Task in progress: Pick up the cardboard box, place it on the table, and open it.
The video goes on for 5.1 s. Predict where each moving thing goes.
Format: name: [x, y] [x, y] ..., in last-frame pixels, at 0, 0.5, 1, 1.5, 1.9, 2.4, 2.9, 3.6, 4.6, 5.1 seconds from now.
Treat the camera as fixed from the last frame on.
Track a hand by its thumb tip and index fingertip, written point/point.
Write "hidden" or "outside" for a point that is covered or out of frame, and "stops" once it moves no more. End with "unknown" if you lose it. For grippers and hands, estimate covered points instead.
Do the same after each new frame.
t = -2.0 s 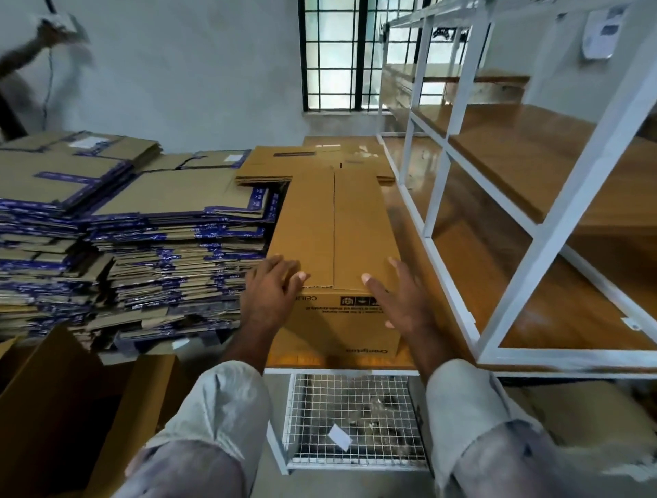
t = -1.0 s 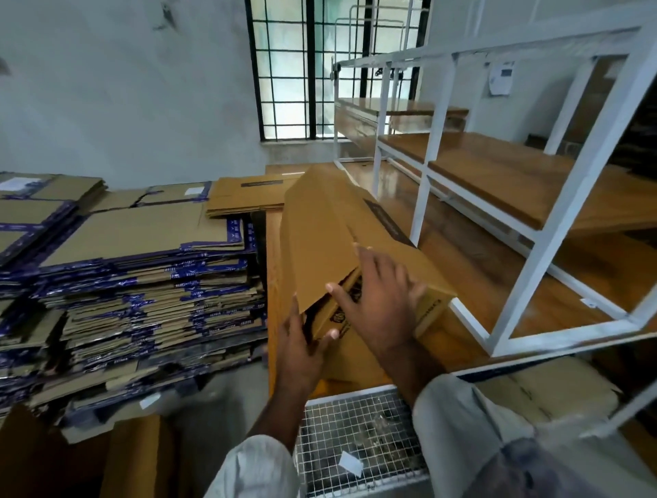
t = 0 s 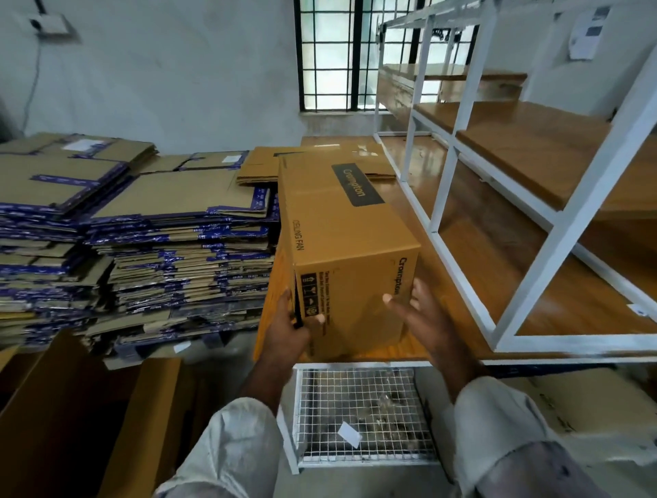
brown Crompton cardboard box: [344, 246] [376, 249] [350, 262] [353, 249] [348, 245] [343, 249] [340, 242] stops
left hand: [321, 315]/[295, 285] [372, 347]/[368, 339] [355, 383]/[360, 377] [314, 264]/[319, 275] [325, 267]/[328, 259] [328, 270]/[332, 255] [345, 272]/[331, 264] [348, 281]/[344, 258] [350, 287]/[346, 258] [338, 296]/[348, 253]
right hand: [383, 294]/[397, 276] [385, 285]/[379, 239] [345, 321]/[335, 277] [347, 309]/[337, 266] [336, 301]/[336, 267] [348, 256]/[347, 251] [354, 254]/[349, 261] [356, 301]/[353, 296] [348, 305]/[352, 288] [365, 271]/[374, 256]

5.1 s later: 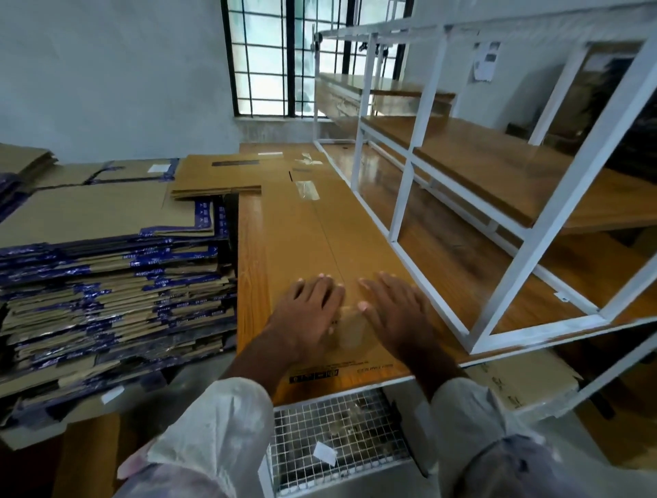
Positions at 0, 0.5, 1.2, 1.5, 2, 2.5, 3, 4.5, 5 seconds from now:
brown Crompton cardboard box: [334, 267] [332, 272] [321, 264] [300, 267] [296, 265] [265, 278] [278, 260] [318, 250] [318, 250]
left hand: [335, 329]/[340, 282] [329, 263]/[326, 257] [301, 221]/[271, 250] [276, 244]/[245, 231] [319, 292]/[291, 265] [238, 298]/[223, 274] [265, 252]/[245, 260] [314, 264]/[312, 252] [319, 263]/[308, 259]
right hand: [364, 301]/[365, 281] [371, 262]/[377, 256] [327, 272]/[329, 255] [283, 310]/[290, 271] [284, 225]/[284, 213] [251, 239]/[253, 227] [277, 215]/[279, 201] [326, 263]/[322, 252] [327, 256]/[324, 255]

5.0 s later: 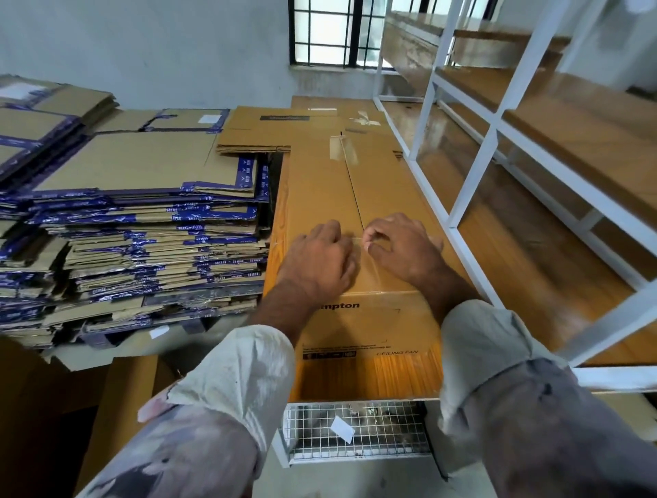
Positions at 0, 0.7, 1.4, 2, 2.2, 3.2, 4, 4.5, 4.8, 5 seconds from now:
brown Crompton cardboard box: [359, 236] [355, 241] [358, 244] [362, 237] [363, 233] [386, 231] [370, 236] [359, 227] stops
left hand: [357, 253]/[346, 245] [374, 288]/[360, 253] [360, 287]/[370, 254] [347, 320]/[354, 258] [350, 313]/[352, 264] [379, 257]/[375, 236] [291, 205]/[297, 186] [287, 262]/[267, 236] [320, 225]/[293, 218] [312, 184]/[299, 199]
right hand: [369, 244]/[366, 243] [389, 280]/[383, 276] [390, 377]/[390, 361] [379, 278]/[390, 258] [361, 260]/[363, 241] [476, 254]/[479, 266] [397, 279]/[388, 279] [396, 290]/[390, 280] [384, 308]/[393, 282] [378, 312]/[393, 286]

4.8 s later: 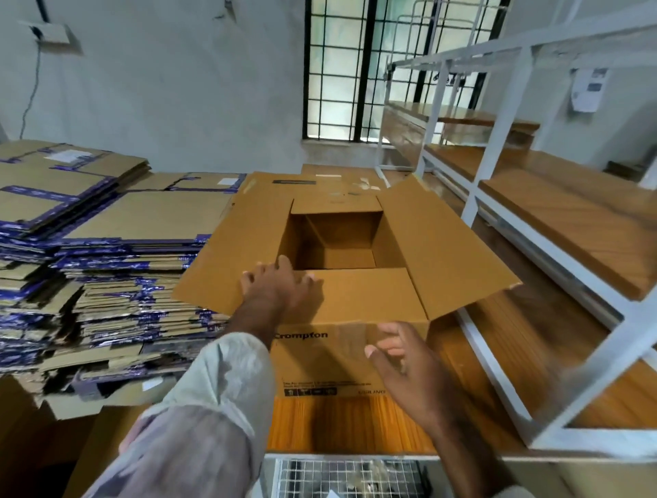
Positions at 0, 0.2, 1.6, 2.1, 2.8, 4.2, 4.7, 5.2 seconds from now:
brown Crompton cardboard box: [344, 277] [345, 275] [332, 277] [290, 279] [277, 276] [320, 279] [304, 282] [302, 279]
left hand: [312, 271]/[289, 264] [305, 235]/[295, 247] [348, 347]/[350, 332] [252, 317]/[259, 310] [332, 304]/[308, 313] [284, 297]/[240, 315] [141, 342]/[144, 327] [172, 293]/[164, 282]
right hand: [366, 347]/[376, 324] [360, 352]/[376, 327] [354, 337]/[367, 326] [325, 375]/[334, 310] [337, 296]/[345, 282] [421, 255]/[422, 257] [447, 274]/[447, 271] [525, 273]/[505, 277]

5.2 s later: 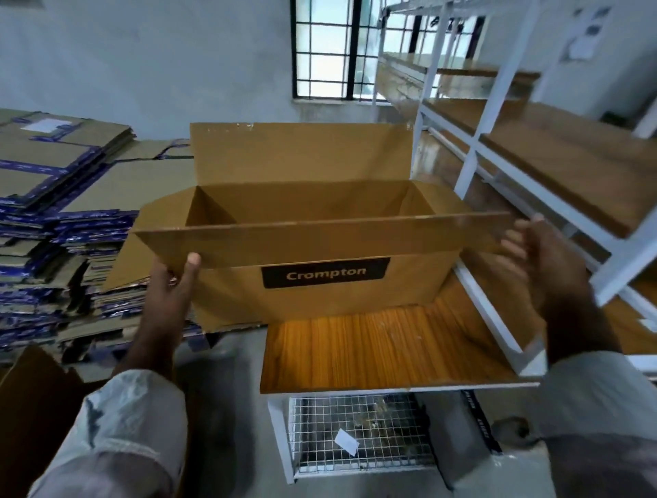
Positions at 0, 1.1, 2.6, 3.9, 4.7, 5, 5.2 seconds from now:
brown Crompton cardboard box: [318, 236] [329, 216] [349, 232] [342, 235] [345, 241] [350, 249] [356, 249]
left hand: [198, 255]/[185, 246] [219, 243]/[195, 225] [253, 210]/[230, 204] [348, 293]/[337, 233] [344, 155]/[328, 150] [349, 181]/[323, 166] [357, 170]/[317, 169]
right hand: [525, 221]/[506, 226] [431, 209]/[450, 202] [435, 210]/[446, 201] [412, 261]/[410, 265] [379, 248]/[402, 228] [395, 259]/[436, 242] [433, 264]/[475, 254]

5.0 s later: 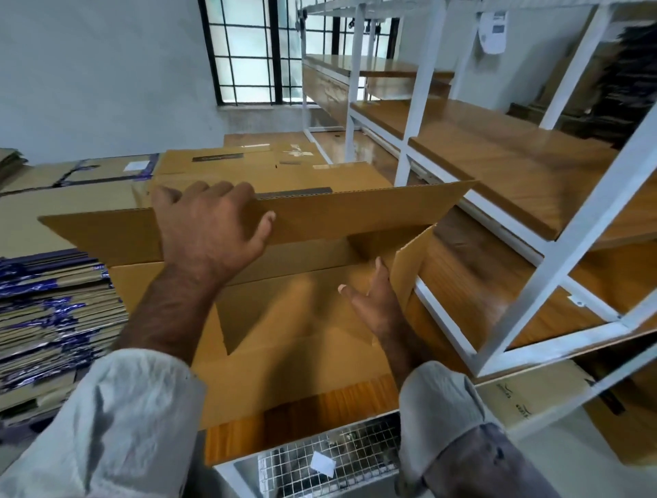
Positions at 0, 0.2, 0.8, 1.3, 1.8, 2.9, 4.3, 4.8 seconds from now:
brown Crompton cardboard box: [287, 282] [294, 282] [313, 275] [303, 270] [271, 278] [292, 279] [220, 323] [207, 324]
left hand: [271, 211]/[239, 196] [278, 199]/[232, 200] [276, 206]/[236, 197] [253, 295]/[235, 255] [85, 347]/[51, 385] [258, 267]/[257, 240] [185, 427]/[202, 370] [66, 390]/[42, 386]
right hand: [340, 282]/[380, 255] [380, 282]/[420, 264] [386, 252]/[393, 238] [270, 228]/[268, 200] [286, 226]/[295, 208] [277, 256]/[274, 238] [248, 391]/[260, 350] [249, 383]/[271, 359]

